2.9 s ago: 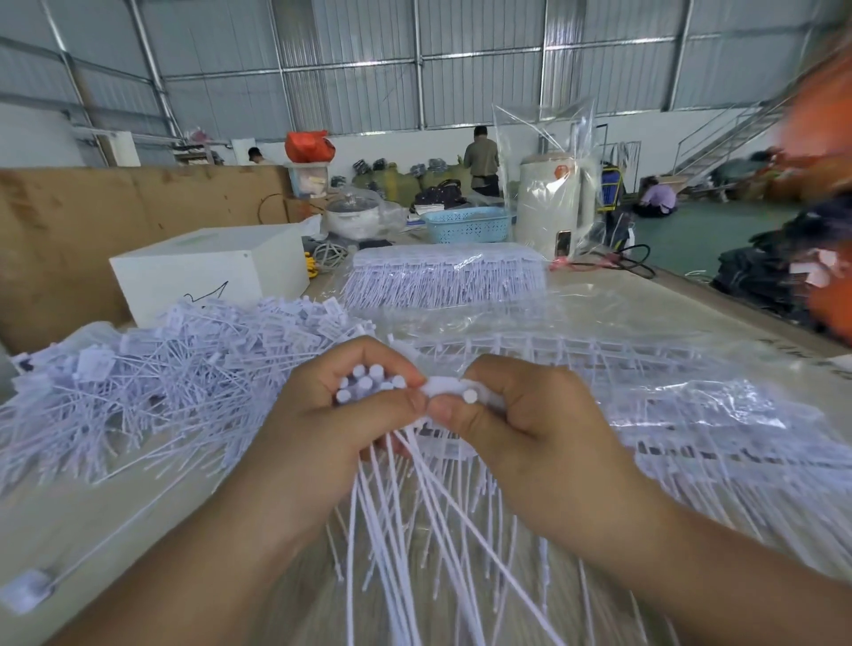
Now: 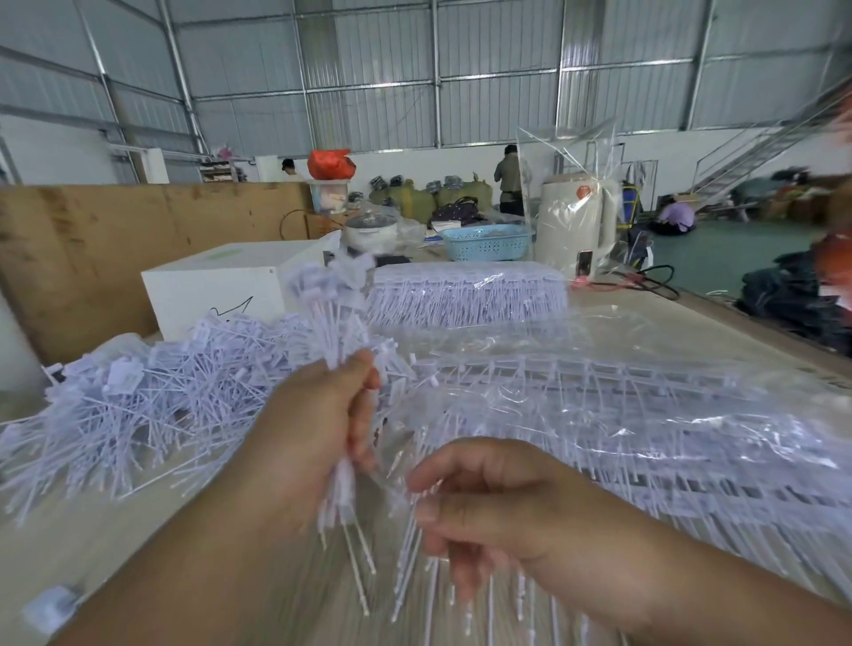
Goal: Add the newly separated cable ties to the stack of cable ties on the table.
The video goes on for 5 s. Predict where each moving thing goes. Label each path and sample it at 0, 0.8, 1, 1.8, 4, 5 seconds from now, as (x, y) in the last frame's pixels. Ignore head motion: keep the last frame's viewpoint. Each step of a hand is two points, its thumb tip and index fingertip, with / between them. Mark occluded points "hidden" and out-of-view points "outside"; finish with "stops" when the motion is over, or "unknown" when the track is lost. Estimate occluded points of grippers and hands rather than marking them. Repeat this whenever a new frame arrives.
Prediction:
strip of white cable ties: hidden (483, 496) (483, 496) (491, 462) (445, 426) (434, 394)
left hand: (373, 350)/(374, 390) (377, 380)/(357, 350) (449, 436)/(441, 439) (453, 462)/(458, 430) (338, 304)/(356, 300) (377, 364)/(374, 345)
right hand: (404, 538)/(398, 523) (502, 459)/(512, 486) (508, 469)/(494, 458) (532, 454)/(510, 419) (514, 423)/(552, 443) (511, 401)/(569, 437)

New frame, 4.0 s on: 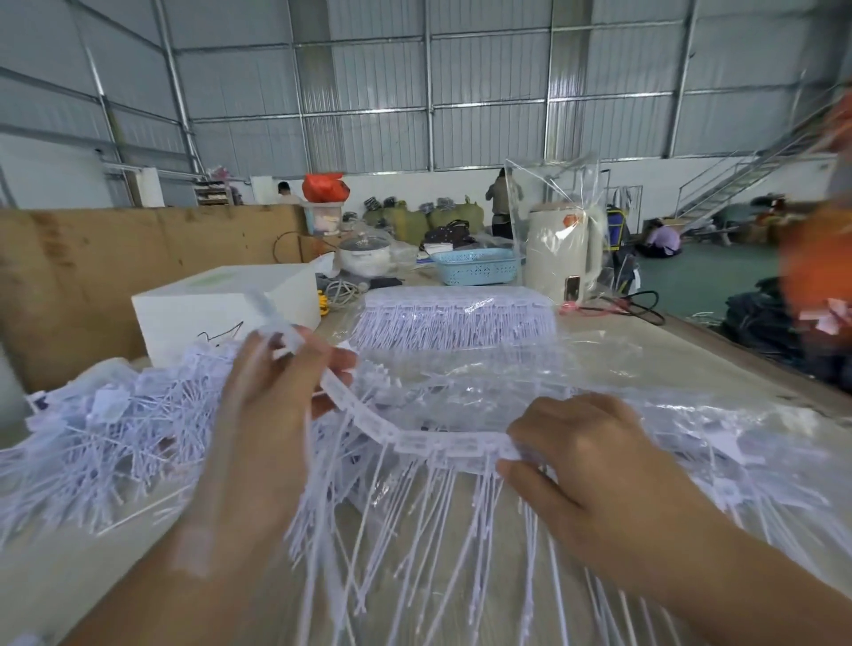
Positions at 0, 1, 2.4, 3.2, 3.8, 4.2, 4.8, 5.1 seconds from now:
strip of white cable ties: (433, 464) (422, 431) (455, 461) (447, 439) (464, 459) (497, 442) (482, 472) (483, 480)
left hand: (329, 339)/(346, 335) (366, 400)/(364, 379) (488, 438)/(490, 389) (407, 384)/(376, 403) (500, 416)/(497, 405) (401, 411)/(422, 370) (463, 462)/(470, 446) (458, 525)/(450, 525)
right hand: (502, 458)/(539, 479) (497, 440)/(555, 474) (450, 489)/(461, 356) (482, 442)/(429, 410) (437, 500)/(423, 441) (558, 448)/(590, 452) (497, 466)/(509, 476) (493, 478)/(500, 486)

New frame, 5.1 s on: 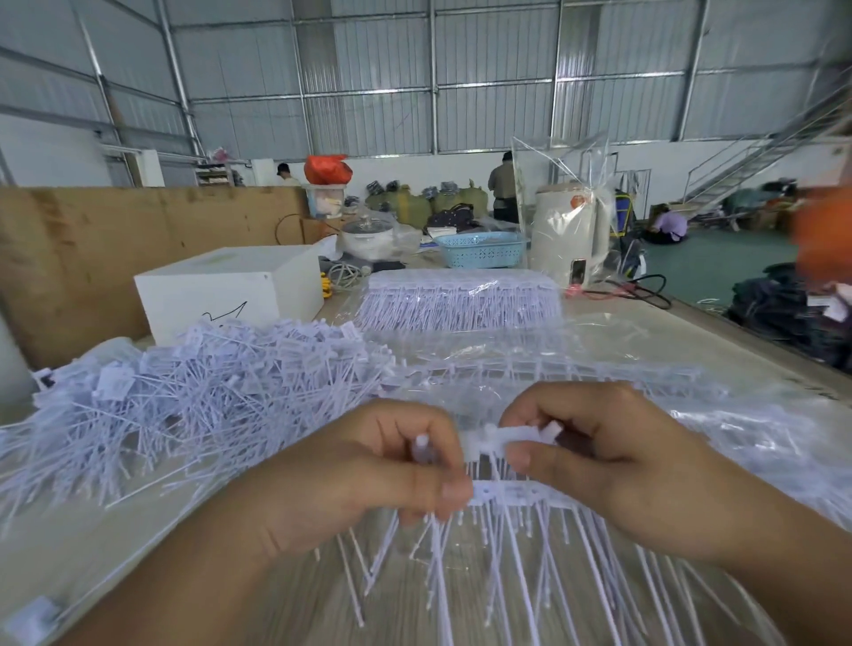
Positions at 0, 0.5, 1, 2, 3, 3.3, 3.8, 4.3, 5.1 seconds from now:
strip of white cable ties: (490, 453) (499, 431) (487, 420) (469, 465) (484, 455) (489, 464) (478, 485) (472, 439) (436, 437)
left hand: (465, 496)/(456, 496) (517, 395)/(420, 456) (423, 354)/(383, 421) (472, 526)/(440, 491) (493, 471)/(469, 455) (481, 434)/(493, 445) (500, 490)/(535, 475) (502, 433)/(472, 432) (460, 404)/(414, 392)
right hand: (500, 452)/(506, 460) (475, 419)/(510, 453) (487, 412)/(504, 444) (485, 468)/(553, 480) (486, 459)/(538, 479) (495, 468)/(541, 482) (482, 490)/(529, 493) (494, 421)/(532, 459) (528, 364)/(559, 425)

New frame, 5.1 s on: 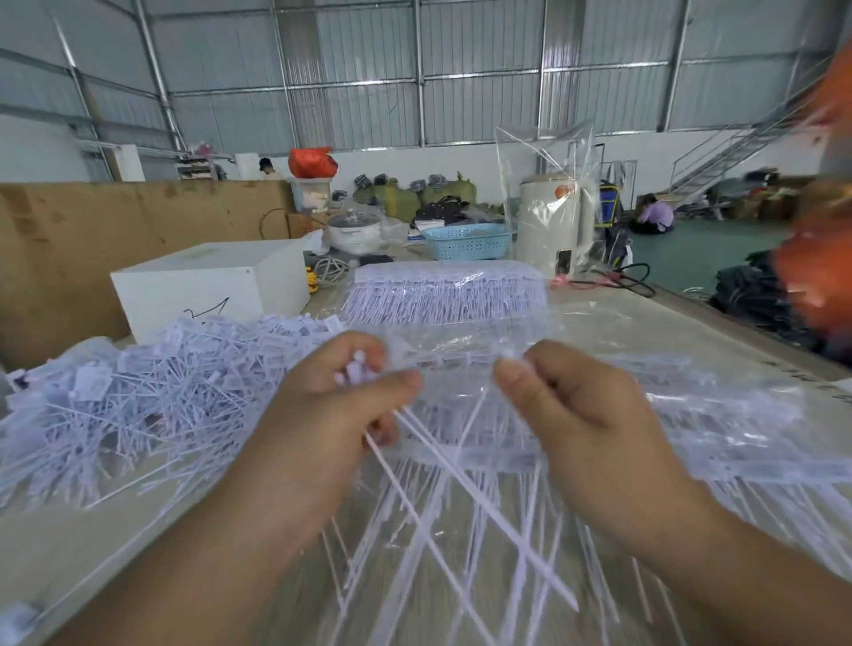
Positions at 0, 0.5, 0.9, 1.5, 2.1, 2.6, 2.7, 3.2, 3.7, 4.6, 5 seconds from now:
strip of white cable ties: (413, 426) (448, 472) (444, 463) (451, 450) (464, 465) (457, 473) (446, 464) (445, 444) (449, 472) (430, 431) (430, 433)
left hand: (437, 393)/(391, 382) (461, 501)/(502, 473) (477, 494)/(461, 463) (507, 440)/(469, 439) (503, 468)/(514, 416) (496, 484)/(491, 474) (483, 474)/(472, 459) (451, 394)/(446, 402) (483, 489)/(519, 438) (469, 371)/(452, 355) (473, 432)/(468, 394)
right hand: (503, 351)/(535, 411) (456, 475)/(441, 432) (470, 455)/(526, 480) (480, 409)/(479, 422) (465, 500)/(442, 408) (471, 498)/(466, 472) (488, 451)/(490, 469) (512, 351)/(532, 386) (468, 461)/(445, 357) (476, 378)/(506, 425) (476, 446)/(442, 382)

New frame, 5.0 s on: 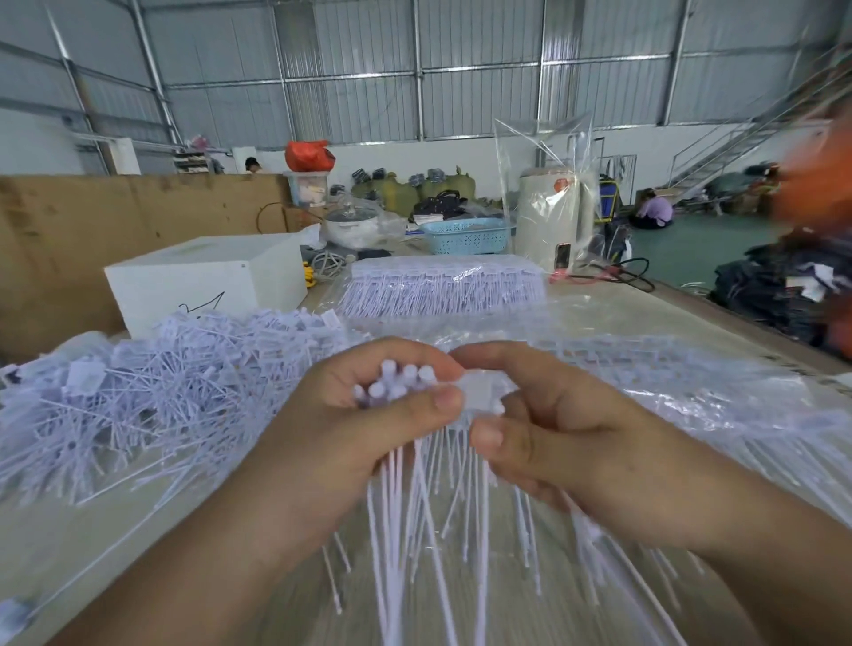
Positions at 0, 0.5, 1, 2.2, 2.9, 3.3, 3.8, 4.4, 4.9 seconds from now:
strip of white cable ties: (426, 426) (434, 448) (438, 489) (438, 435) (430, 417) (383, 415) (424, 479) (426, 433) (390, 409)
left hand: (470, 424)/(465, 386) (489, 459)/(499, 429) (470, 527)/(515, 468) (483, 425)/(453, 412) (434, 368)/(428, 362) (401, 381)/(404, 365) (438, 492)/(485, 449) (452, 404)/(459, 381) (408, 367)/(402, 354)
right hand: (474, 439)/(439, 374) (469, 448)/(445, 350) (453, 511)/(476, 471) (487, 420)/(520, 438) (450, 387)/(485, 423) (429, 445)/(455, 434) (453, 488)/(440, 397) (480, 398)/(529, 432) (533, 325)/(567, 384)

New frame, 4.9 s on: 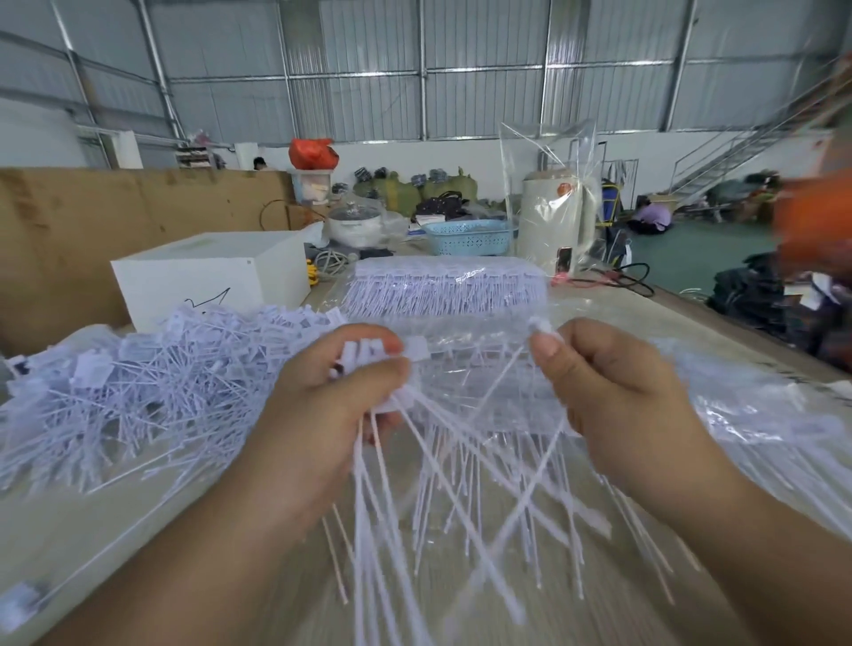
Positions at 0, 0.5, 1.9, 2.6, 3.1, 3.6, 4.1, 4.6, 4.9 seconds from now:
strip of white cable ties: (399, 406) (424, 480) (418, 493) (455, 448) (441, 443) (441, 463) (449, 475) (432, 498) (419, 495)
left hand: (417, 366)/(412, 353) (443, 508)/(486, 462) (435, 534)/(471, 486) (489, 442)/(478, 422) (471, 446)/(466, 423) (483, 483)/(484, 448) (481, 493)/(496, 454) (463, 542)/(498, 491) (443, 523)/(485, 486)
right hand: (540, 327)/(572, 386) (460, 497)/(467, 434) (485, 466)/(453, 417) (486, 374)/(500, 373) (474, 440)/(458, 374) (473, 458)/(449, 345) (477, 484)/(439, 354) (463, 511)/(442, 357) (444, 509)/(430, 351)

